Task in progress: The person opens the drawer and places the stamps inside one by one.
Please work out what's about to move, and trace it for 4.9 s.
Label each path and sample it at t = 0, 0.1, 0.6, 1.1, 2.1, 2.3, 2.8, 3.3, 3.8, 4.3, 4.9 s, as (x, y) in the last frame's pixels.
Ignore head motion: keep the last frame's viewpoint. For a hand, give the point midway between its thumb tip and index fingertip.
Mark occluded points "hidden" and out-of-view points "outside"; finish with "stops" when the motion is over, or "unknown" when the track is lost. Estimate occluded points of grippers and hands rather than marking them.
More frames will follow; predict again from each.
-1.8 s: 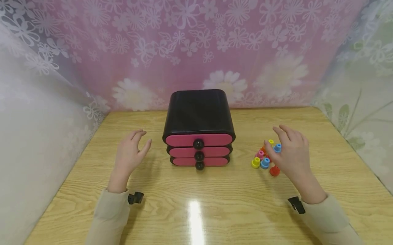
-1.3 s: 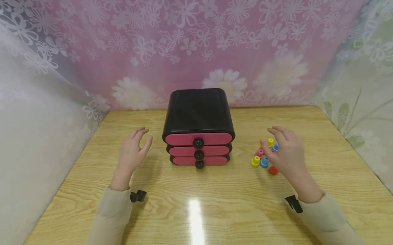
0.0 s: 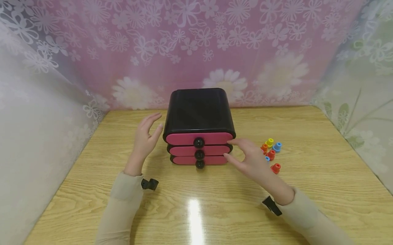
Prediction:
pink drawer with black knob: (200, 139) (200, 139) (200, 139) (200, 139) (199, 139) (199, 139) (199, 141) (199, 148) (199, 158) (200, 163) (199, 167)
left hand: (167, 119) (168, 119) (176, 116) (179, 113) (181, 118) stops
right hand: (230, 150) (227, 150) (214, 151) (207, 148) (203, 144) (203, 144) (203, 147) (203, 154) (204, 165) (204, 170) (203, 175)

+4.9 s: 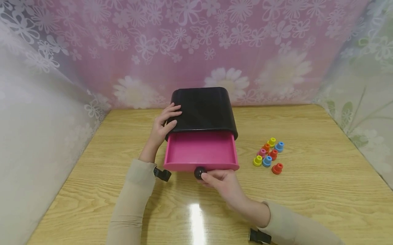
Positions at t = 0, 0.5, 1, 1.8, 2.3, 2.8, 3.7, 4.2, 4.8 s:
right hand: (205, 175) (206, 177) (206, 176) (231, 174) (258, 161) (278, 156) (281, 164) (281, 167) (283, 161)

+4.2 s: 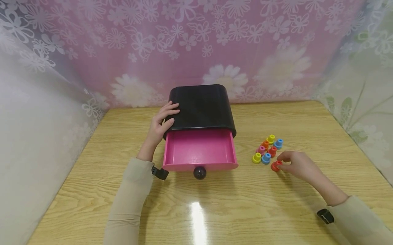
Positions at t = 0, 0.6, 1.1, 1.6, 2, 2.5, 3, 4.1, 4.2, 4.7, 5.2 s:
red stamp: (276, 166) (275, 160) (272, 151) (267, 145) (261, 143) (252, 140) (240, 139) (207, 142) (204, 142) (192, 148) (186, 151)
right hand: (280, 164) (281, 158) (278, 150) (272, 142) (267, 139) (257, 138) (246, 137) (211, 141) (208, 141) (197, 147) (191, 150)

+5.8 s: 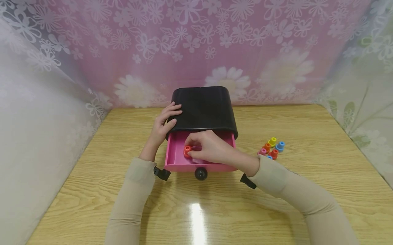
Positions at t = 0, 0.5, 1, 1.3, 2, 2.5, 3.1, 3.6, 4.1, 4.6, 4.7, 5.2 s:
right hand: (191, 152) (196, 149) (211, 146) (225, 143) (259, 136) (272, 135) (284, 134) (290, 131) (286, 136) (283, 142) stops

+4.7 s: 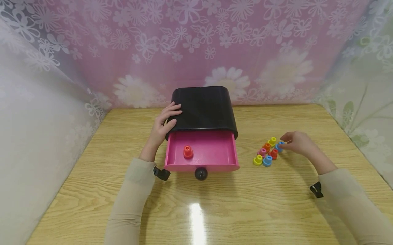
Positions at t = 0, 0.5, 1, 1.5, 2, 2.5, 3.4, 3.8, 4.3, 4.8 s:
blue stamp: (280, 146) (280, 147) (282, 144) (282, 140) (276, 139) (266, 140) (241, 141) (226, 144) (217, 147) (214, 151)
right hand: (283, 143) (283, 145) (286, 142) (287, 138) (281, 137) (271, 138) (247, 140) (231, 143) (221, 146) (218, 151)

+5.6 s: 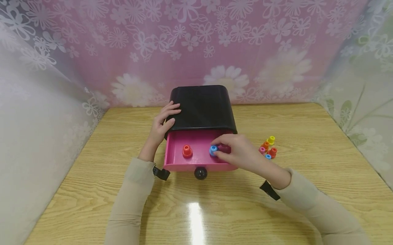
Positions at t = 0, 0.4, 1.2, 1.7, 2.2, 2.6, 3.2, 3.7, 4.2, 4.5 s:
right hand: (216, 152) (217, 152) (220, 154) (222, 166) (217, 181) (214, 187) (208, 185) (205, 180) (205, 177) (205, 174)

